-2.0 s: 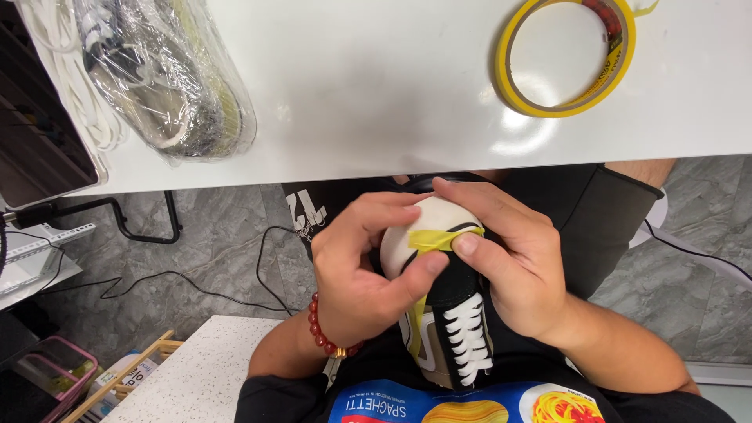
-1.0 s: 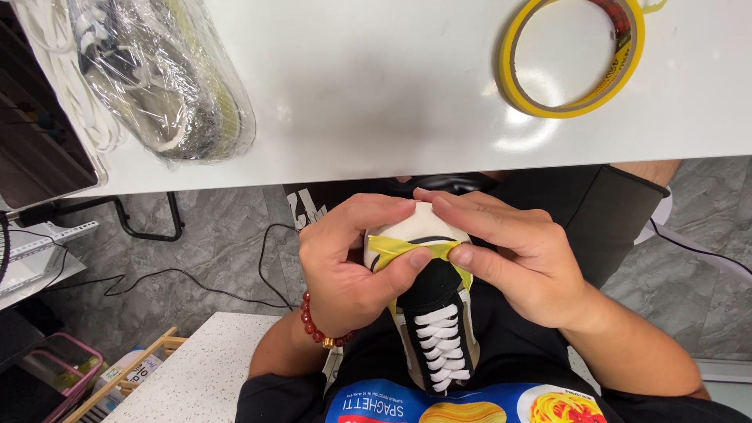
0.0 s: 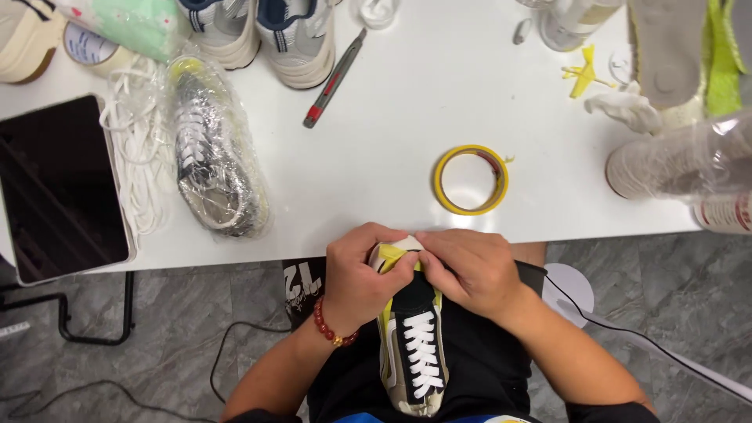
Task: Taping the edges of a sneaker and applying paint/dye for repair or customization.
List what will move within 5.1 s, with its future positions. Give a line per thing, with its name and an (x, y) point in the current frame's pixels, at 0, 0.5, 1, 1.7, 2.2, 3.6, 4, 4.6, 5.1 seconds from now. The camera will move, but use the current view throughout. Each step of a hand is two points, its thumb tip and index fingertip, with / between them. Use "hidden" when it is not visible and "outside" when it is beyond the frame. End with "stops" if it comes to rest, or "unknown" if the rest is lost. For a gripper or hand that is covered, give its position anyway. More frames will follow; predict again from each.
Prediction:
black and olive sneaker with yellow tape: (411, 329) (408, 280) (420, 266) (413, 262) (421, 271) (419, 255) (415, 260) stops
left hand: (412, 255)/(403, 237) (414, 180)/(416, 192) (402, 179)/(423, 194) (405, 189)/(424, 197) (400, 211)/(430, 207) (414, 206)/(434, 210) (416, 208)/(433, 209) (403, 206)/(425, 212) (406, 206)/(427, 209)
right hand: (423, 252)/(423, 235) (440, 209)/(436, 185) (441, 209)/(444, 187) (430, 206)/(440, 197) (445, 218)/(456, 210) (440, 211)/(445, 198) (453, 220)/(441, 209) (428, 229)/(434, 214) (427, 236)/(429, 220)

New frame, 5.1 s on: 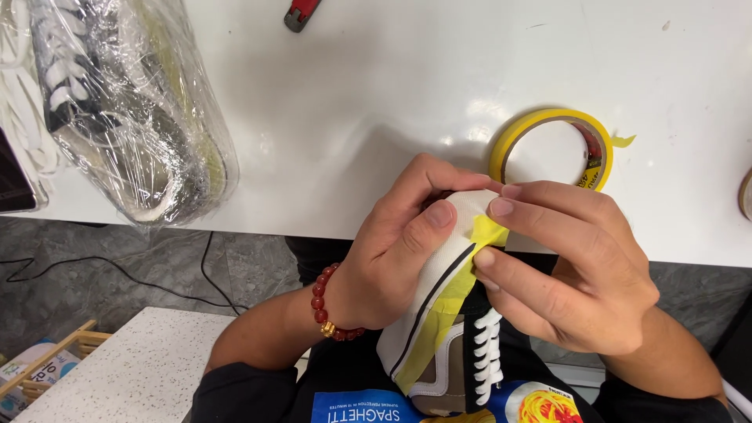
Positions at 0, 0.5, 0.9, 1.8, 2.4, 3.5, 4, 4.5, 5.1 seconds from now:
black and olive sneaker with yellow tape: (447, 323) (446, 323) (444, 321) (446, 338) (414, 332) (405, 303) (402, 312) (410, 301) (419, 309)
grey and red utility knife: (304, 9) (304, 9) (304, 9) (304, 9) (304, 9) hidden (630, 239) (620, 276) (570, 253)
left hand: (444, 206)/(481, 202) (443, 207)/(478, 201) (441, 208)/(476, 205) (395, 228)/(445, 208) (409, 238)/(400, 194) (381, 158)/(417, 160) (389, 166)/(451, 169) (401, 172)/(453, 161) (417, 195)/(465, 177)
right hand: (472, 257)/(484, 245) (439, 320)/(460, 278) (439, 334)/(455, 281) (486, 306)/(492, 241) (538, 77)/(543, 22) (564, 130)/(610, 100) (608, 226)/(594, 216) (532, 225)/(553, 196) (473, 222)/(515, 171)

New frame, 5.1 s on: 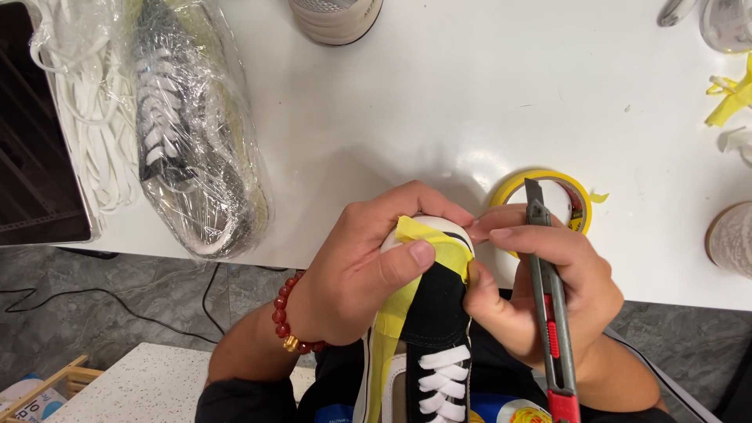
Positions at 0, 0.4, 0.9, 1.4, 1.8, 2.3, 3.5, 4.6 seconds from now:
grey and red utility knife: (549, 300) (551, 301) (571, 347) (537, 350) (532, 350) (514, 354) (513, 349) (507, 347)
left hand: (428, 246)/(465, 229) (423, 248)/(465, 231) (409, 251)/(456, 224) (416, 249)/(457, 222) (420, 256)/(464, 224) (418, 259)/(459, 224) (419, 255)/(457, 223) (431, 248)/(455, 219)
right hand: (470, 266)/(506, 228) (469, 283)/(512, 248) (538, 311)/(543, 262) (484, 309)/(515, 290) (480, 306)/(517, 287) (466, 305)/(503, 294) stops

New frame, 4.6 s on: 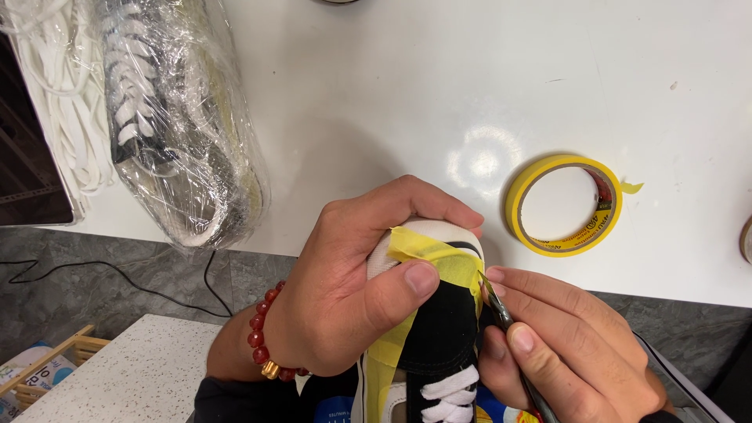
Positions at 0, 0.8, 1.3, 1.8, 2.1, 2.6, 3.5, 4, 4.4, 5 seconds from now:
grey and red utility knife: (523, 370) (517, 362) (514, 362) (518, 372) (542, 370) (536, 373) (521, 374) stops
left hand: (441, 264)/(467, 224) (438, 260)/(465, 223) (437, 262)/(464, 223) (420, 266)/(461, 225) (418, 261)/(461, 227) (423, 273)/(464, 231) (429, 273)/(464, 231) (424, 270)/(460, 229) stops
right hand: (479, 318)/(519, 310) (479, 323)/(516, 313) (479, 322)/(511, 313) (479, 324)/(514, 321) (494, 317)/(535, 306) (484, 311)/(518, 303) (469, 319)/(514, 317) (470, 324)/(509, 319) (472, 324)/(511, 322) (473, 325)/(510, 315)

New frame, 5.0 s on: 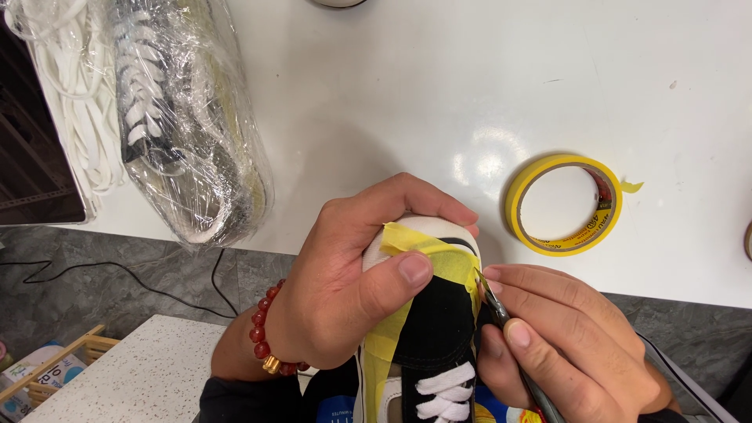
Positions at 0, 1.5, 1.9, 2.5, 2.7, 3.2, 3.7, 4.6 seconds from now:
black and olive sneaker with yellow tape: (421, 349) (417, 349) (418, 348) (418, 348) (420, 352) (422, 375) (584, 364) (639, 230)
grey and red utility knife: (524, 370) (517, 368) (513, 368) (508, 364) (509, 367) outside outside outside
left hand: (422, 264)/(463, 225) (435, 259)/(462, 225) (433, 260)/(460, 224) (417, 263)/(455, 223) (419, 267)/(457, 226) (339, 245)/(390, 198) (282, 384)/(298, 273) (384, 270)/(461, 176)
right hand: (475, 321)/(511, 311) (470, 324)/(507, 309) (472, 324)/(508, 309) (471, 325)/(507, 317) (471, 323)/(510, 318) (584, 374)/(599, 342) outside outside

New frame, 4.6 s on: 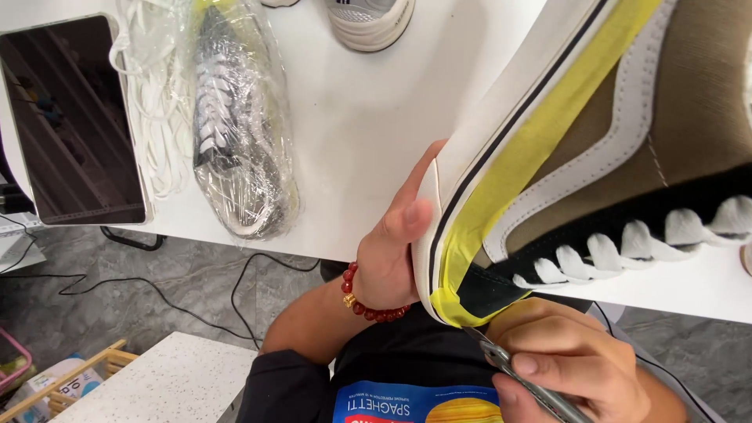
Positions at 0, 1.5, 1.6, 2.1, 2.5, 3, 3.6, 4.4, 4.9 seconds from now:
black and olive sneaker with yellow tape: (611, 165) (585, 160) (586, 160) (590, 159) (590, 157) (586, 161) stops
grey and red utility knife: (535, 388) (511, 345) (510, 343) (512, 346) (511, 340) (508, 342) stops
left hand: (416, 201)/(475, 147) (439, 181)/(496, 162) (440, 181)/(499, 159) (444, 181)/(503, 157) (446, 180)/(503, 151) (444, 183)/(502, 156) (445, 181)/(504, 157) (448, 177)/(507, 168) (450, 173)/(505, 162)
right hand: (488, 378)/(523, 363) (500, 346)/(513, 329) (500, 346)/(515, 328) (503, 343)/(516, 331) (501, 342)/(518, 327) (499, 340)/(515, 331) (495, 336)/(509, 328) (496, 343)/(502, 331) (499, 345)/(504, 338)

